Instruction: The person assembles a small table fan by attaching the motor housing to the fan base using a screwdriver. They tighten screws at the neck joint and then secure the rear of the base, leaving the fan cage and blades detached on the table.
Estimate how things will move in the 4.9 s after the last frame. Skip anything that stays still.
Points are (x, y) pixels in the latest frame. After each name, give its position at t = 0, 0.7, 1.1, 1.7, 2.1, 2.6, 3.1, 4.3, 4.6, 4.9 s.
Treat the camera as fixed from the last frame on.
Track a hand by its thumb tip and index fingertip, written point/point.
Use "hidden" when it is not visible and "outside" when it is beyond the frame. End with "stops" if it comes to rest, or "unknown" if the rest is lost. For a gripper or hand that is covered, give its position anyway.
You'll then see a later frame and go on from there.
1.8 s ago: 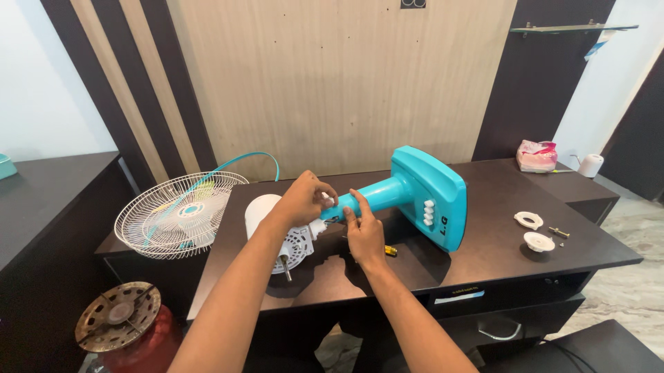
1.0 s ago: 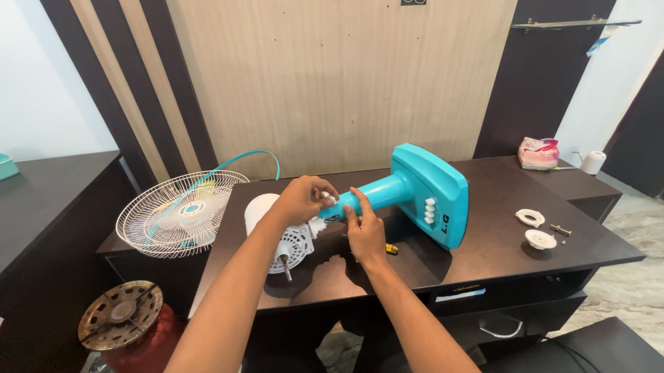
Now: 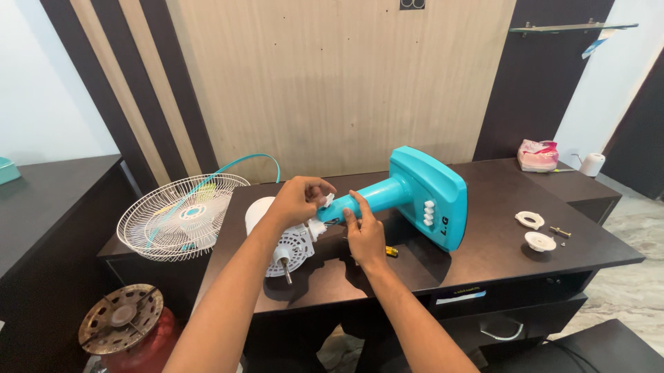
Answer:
left hand: (327, 201)/(334, 192) (327, 202)/(331, 190) (333, 206)/(327, 196) (335, 203)/(327, 195) (330, 200)/(330, 190) (327, 191)/(329, 190) (311, 199)/(331, 186) (329, 189)/(332, 187) stops

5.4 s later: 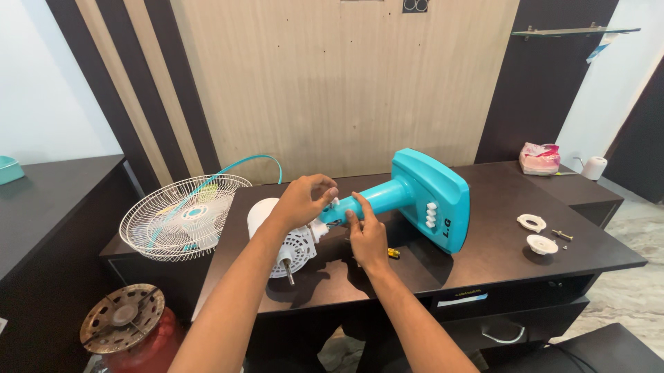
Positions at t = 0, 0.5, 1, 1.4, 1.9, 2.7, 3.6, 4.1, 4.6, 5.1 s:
left hand: (336, 190)/(334, 187) (335, 188)/(334, 186) (335, 186)/(334, 186) (333, 185)/(325, 185) (334, 184)/(331, 185) (335, 200)/(335, 184) (329, 200)/(332, 184) (329, 199)/(331, 186) (333, 205)/(336, 190) (338, 206)/(335, 194)
right hand: (346, 210)/(353, 192) (346, 210)/(353, 192) (346, 209)/(353, 192) (346, 209)/(353, 191) (346, 210)/(354, 193) (346, 210)/(352, 192) (347, 211)/(353, 193) (346, 210)/(352, 192) (339, 215)/(340, 201) (342, 216)/(341, 204)

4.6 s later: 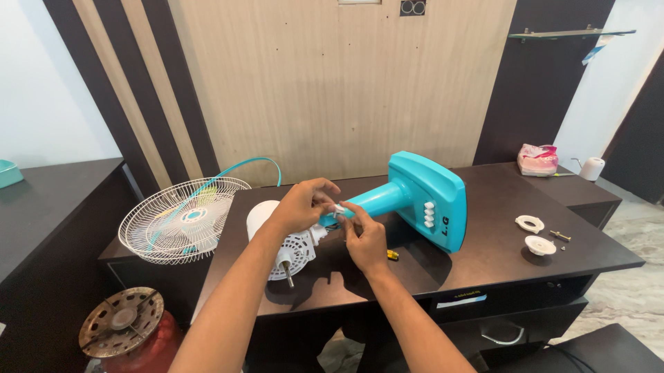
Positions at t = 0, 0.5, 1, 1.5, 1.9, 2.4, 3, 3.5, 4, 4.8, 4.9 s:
white wing knob screw: (338, 208) (341, 212) (359, 228) (535, 226) (515, 227) (512, 230) (512, 231) (512, 231) (498, 230) stops
left hand: (332, 206)/(335, 192) (337, 208)/(335, 196) (342, 211)/(331, 194) (341, 220)/(332, 197) (341, 222)/(333, 202) stops
right hand: (339, 217)/(340, 203) (342, 217)/(340, 205) (363, 237)/(365, 225) (531, 234)/(542, 232) (516, 234)/(526, 232) (512, 234)/(528, 227) (516, 237)/(525, 233) (515, 238)/(530, 230) (500, 234)/(515, 237) (497, 235)/(504, 226) (498, 234)/(506, 229)

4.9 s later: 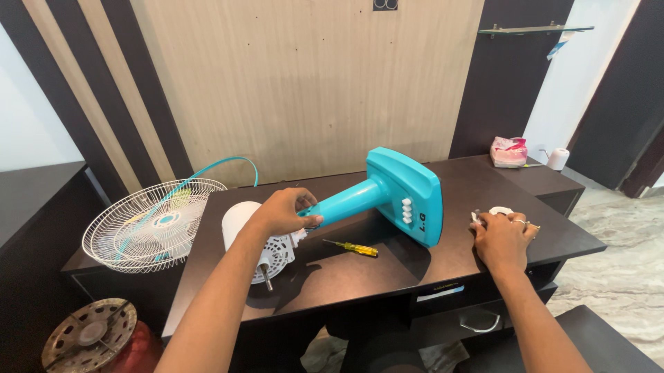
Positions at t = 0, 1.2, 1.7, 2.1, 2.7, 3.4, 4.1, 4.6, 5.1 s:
white wing knob screw: (475, 218) (477, 214) (492, 212) (489, 213) (492, 216) (484, 214) (476, 220) (480, 226) (488, 223)
left hand: (319, 223)/(313, 205) (319, 223)/(313, 205) (320, 220)/(313, 205) (316, 204)/(309, 197) (316, 208)/(308, 198) stops
right hand: (472, 226)/(480, 221) (464, 223)/(467, 225) (472, 218)/(477, 219) (475, 217)/(483, 221) (498, 228)/(504, 216) (485, 227)/(490, 224) (488, 232)/(476, 219) (482, 216)/(490, 217) (484, 217)/(494, 211)

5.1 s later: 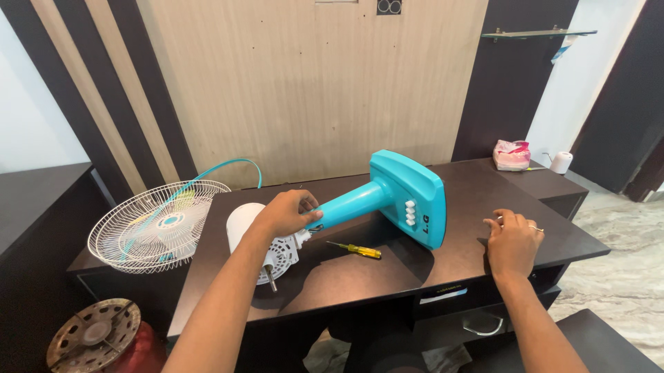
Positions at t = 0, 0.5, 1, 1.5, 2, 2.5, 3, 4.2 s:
left hand: (320, 215)/(314, 208) (319, 214)/(313, 208) (319, 214)/(314, 208) (319, 214)/(314, 208) (319, 211)/(310, 211) (310, 192)/(303, 207) (299, 192)/(293, 204) (282, 262)/(262, 230)
right hand: (488, 221)/(498, 215) (487, 223)/(502, 219) (485, 227)/(501, 222) (487, 227)/(500, 228) (493, 220)/(508, 219) (402, 235)/(438, 214) (420, 225)/(444, 217) (412, 229)/(438, 219)

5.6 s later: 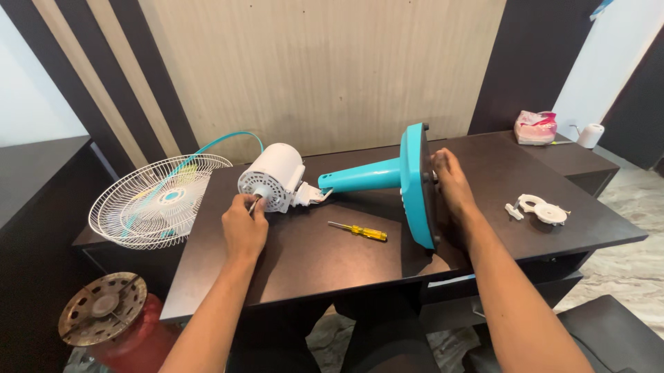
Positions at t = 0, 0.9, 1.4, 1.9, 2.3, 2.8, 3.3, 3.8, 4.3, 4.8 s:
turquoise fan base with neck: (409, 183) (410, 205) (403, 224) (370, 221) (349, 220) (338, 213) (324, 209) (313, 217) (307, 215) (307, 219)
white fan motor housing: (273, 177) (309, 155) (311, 154) (282, 161) (251, 166) (251, 170) (250, 163) (244, 168) (228, 174) (217, 177)
left hand: (264, 197)/(254, 200) (281, 166)/(279, 171) (277, 170)/(276, 169) (237, 172)/(235, 172) (201, 181)/(201, 183) (210, 183)/(203, 187) (245, 178)/(191, 189) (237, 183)/(192, 192) (221, 197)/(168, 212) (261, 224)/(239, 194)
right hand: (438, 154)/(436, 150) (452, 180)/(452, 177) (477, 183)/(442, 187) (444, 187)/(405, 192) (418, 179)/(390, 189) (394, 169)/(386, 192) (381, 176)/(374, 186) (366, 179)/(363, 184) (348, 186)/(348, 188) (368, 236)/(382, 196)

